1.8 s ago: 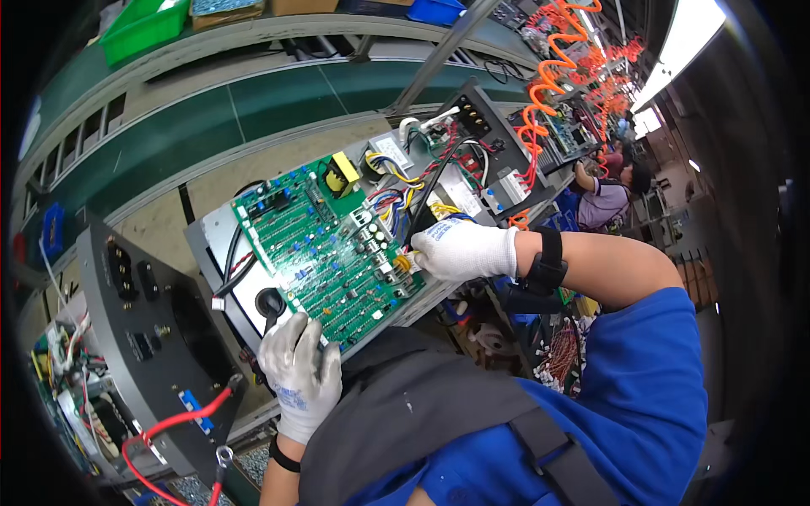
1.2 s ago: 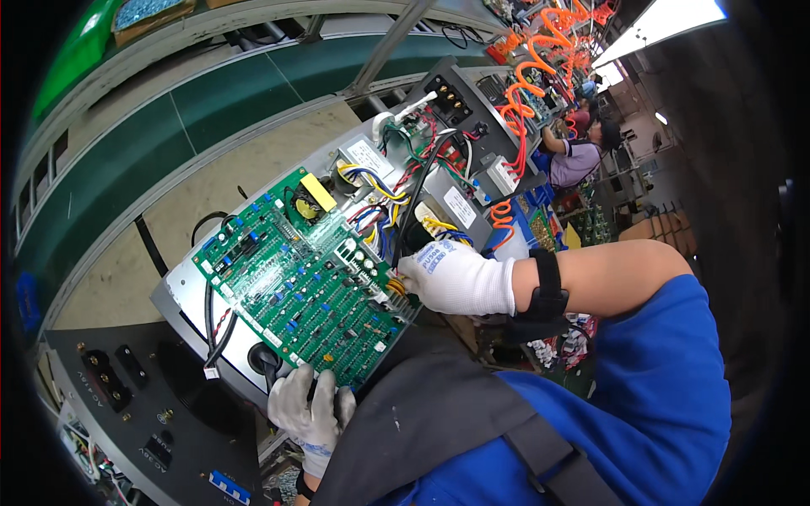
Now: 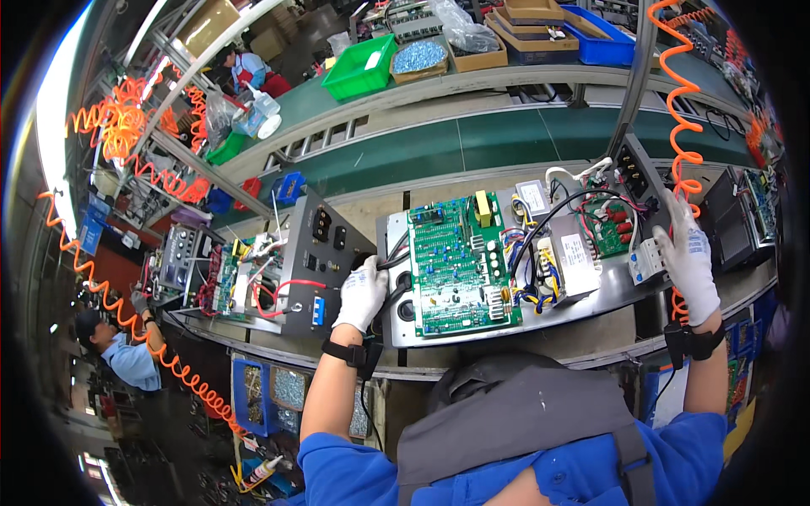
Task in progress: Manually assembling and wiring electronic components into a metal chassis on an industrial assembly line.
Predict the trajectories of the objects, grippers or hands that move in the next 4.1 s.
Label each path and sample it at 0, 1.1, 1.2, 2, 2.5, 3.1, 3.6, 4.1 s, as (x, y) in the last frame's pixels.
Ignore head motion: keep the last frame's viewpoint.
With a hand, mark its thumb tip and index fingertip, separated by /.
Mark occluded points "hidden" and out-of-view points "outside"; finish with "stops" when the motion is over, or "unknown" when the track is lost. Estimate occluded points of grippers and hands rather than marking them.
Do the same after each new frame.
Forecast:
metal chassis with green circuit board and transformer: (521, 259) (518, 258) (520, 260) (518, 265) (511, 286) (514, 265) (519, 257) (524, 250)
left hand: (385, 271)/(377, 259) (390, 213)/(389, 224) (403, 221)/(395, 233) (402, 222)/(393, 234) (398, 225)/(390, 233) (406, 220)/(399, 228) (407, 217)/(401, 227) (391, 230)/(404, 219)
right hand: (663, 233)/(669, 195) (671, 240)/(675, 201) (673, 241)/(677, 202) (690, 293)/(696, 269) unknown

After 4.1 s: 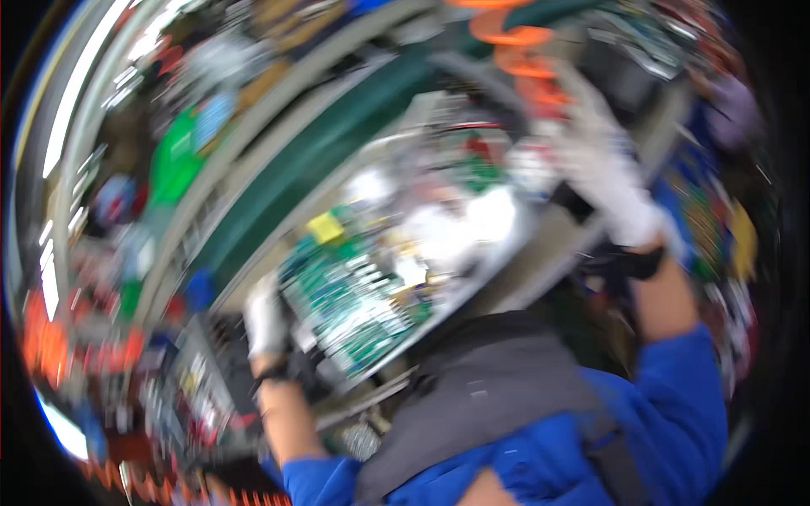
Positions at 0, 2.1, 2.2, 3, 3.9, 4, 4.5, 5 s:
twisted multicolour wire harness with white connectors: hidden (440, 358) (441, 359) (460, 348) hidden hidden hidden hidden
left hand: (278, 291)/(283, 274) (434, 373)/(431, 356) (434, 371)/(429, 351) (453, 371)/(454, 363) (411, 304)/(407, 311) (414, 301)/(413, 307) (411, 297)/(407, 295) (417, 306)/(415, 285)
right hand: (549, 132)/(556, 82) (445, 359)/(435, 353) (443, 355)/(434, 350) (478, 362)/(432, 329) (440, 296)/(428, 284) (439, 298)/(427, 290) (434, 286)/(432, 289) (428, 303)/(427, 302)

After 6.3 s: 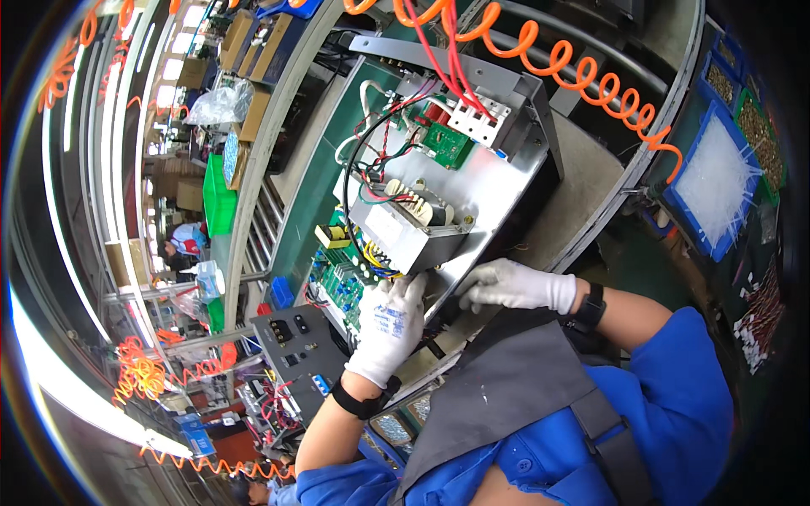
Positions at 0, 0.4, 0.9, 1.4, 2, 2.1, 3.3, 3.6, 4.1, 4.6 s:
twisted multicolour wire harness with white connectors: hidden hidden hidden hidden (414, 353) (414, 352) (432, 363) (434, 372) (417, 352) (421, 359)
left hand: (413, 302)/(421, 278) (415, 301)/(422, 284) (409, 286)/(404, 280) (411, 284)/(409, 276) (412, 282)/(407, 277) (408, 284)/(403, 279) (404, 295)/(397, 282) (404, 299)/(397, 291) (402, 289)/(396, 289) (402, 287)/(395, 288)
right hand: (470, 295)/(455, 293) (443, 295)/(437, 268) (448, 287)/(439, 274) (449, 279)/(451, 274) (465, 280)/(456, 271) (458, 283)/(448, 274) (449, 268)/(449, 275) (447, 270)/(447, 275) (466, 249)/(463, 249) (442, 270)/(439, 261)

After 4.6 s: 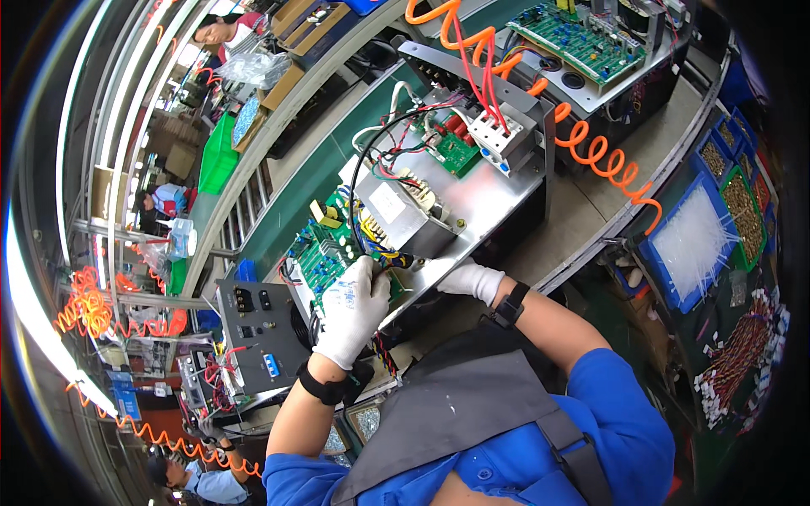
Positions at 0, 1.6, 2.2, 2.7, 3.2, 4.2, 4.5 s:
twisted multicolour wire harness with white connectors: (383, 354) hidden hidden hidden (358, 346) (370, 328) (362, 326)
left hand: (382, 276)/(375, 276) (384, 276)/(375, 265) (383, 286)/(373, 267) (381, 271)/(386, 256) (369, 271)/(377, 259) (334, 259)/(341, 251) (345, 266)/(349, 259)
right hand: (421, 272)/(419, 266) (423, 277)/(422, 275) (420, 267)/(420, 267) (438, 261)/(445, 271) (461, 246)/(453, 238) (418, 273)/(416, 251) (411, 258)/(410, 244)

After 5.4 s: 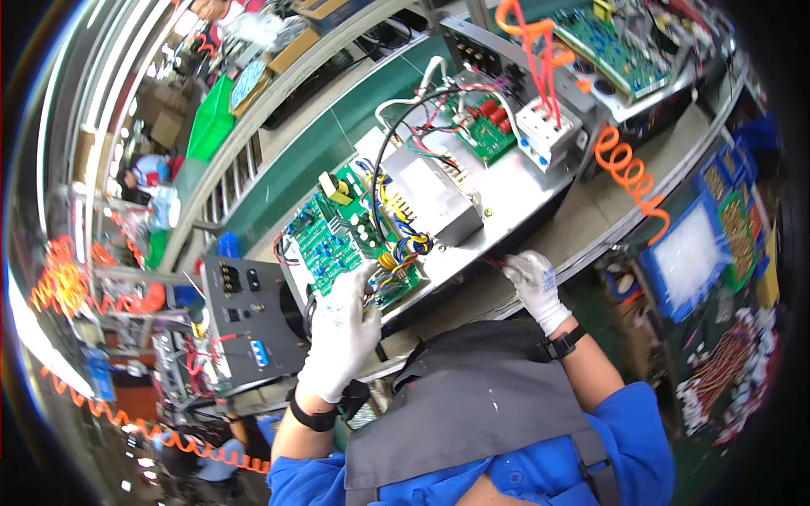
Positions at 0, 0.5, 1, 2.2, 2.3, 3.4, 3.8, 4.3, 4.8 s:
twisted multicolour wire harness with white connectors: (386, 281) (416, 262) (403, 221) (399, 213) (399, 213) (384, 198) (376, 179) (359, 186) (385, 183)
left hand: (368, 303)/(373, 266) (405, 276)/(403, 252) (362, 199)/(373, 189) (386, 200)/(396, 206) (384, 201)/(396, 206) (370, 195)/(374, 182) (357, 180)/(357, 165) (345, 191)/(339, 183) (319, 281)/(303, 263)
right hand: (507, 272)/(508, 264) (445, 286)/(435, 259) (443, 265)/(451, 265) (419, 237)/(425, 241) (419, 236)/(425, 240) (418, 225)/(406, 212) (373, 188)/(368, 176) (362, 182)/(371, 184) (371, 170)/(379, 163)

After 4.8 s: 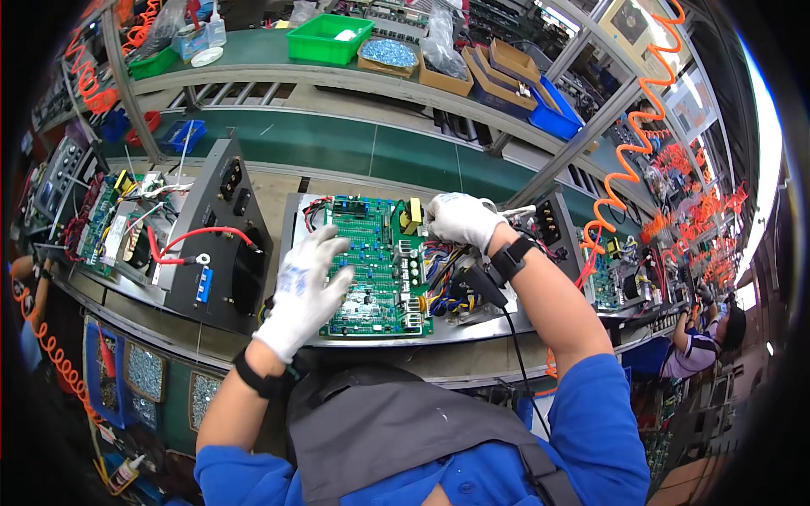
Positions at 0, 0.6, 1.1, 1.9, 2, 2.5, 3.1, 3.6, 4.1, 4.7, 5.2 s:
twisted multicolour wire harness with white connectors: (430, 240) (432, 243) (434, 245) (418, 350) (410, 354) (423, 347) (420, 316) (417, 312) (419, 320) hidden hidden
left hand: (344, 272)/(344, 245) (323, 303)/(315, 282) (324, 304)/(317, 283) (317, 298)/(311, 275) (378, 345)/(393, 320) (400, 351)/(415, 344) (405, 313)/(399, 308) (409, 315)/(401, 305) (409, 319)/(403, 310) (394, 335)/(393, 335) (282, 299)/(274, 285)
right hand: (434, 224)/(437, 223) (430, 225)/(438, 222) (430, 221)/(434, 217) (413, 362)/(414, 359) (399, 366)/(402, 361) (431, 352)/(431, 347) (428, 299)/(423, 299) (420, 292)/(420, 290) (431, 305)/(429, 305) (430, 309)/(423, 294) (450, 321)/(451, 312)

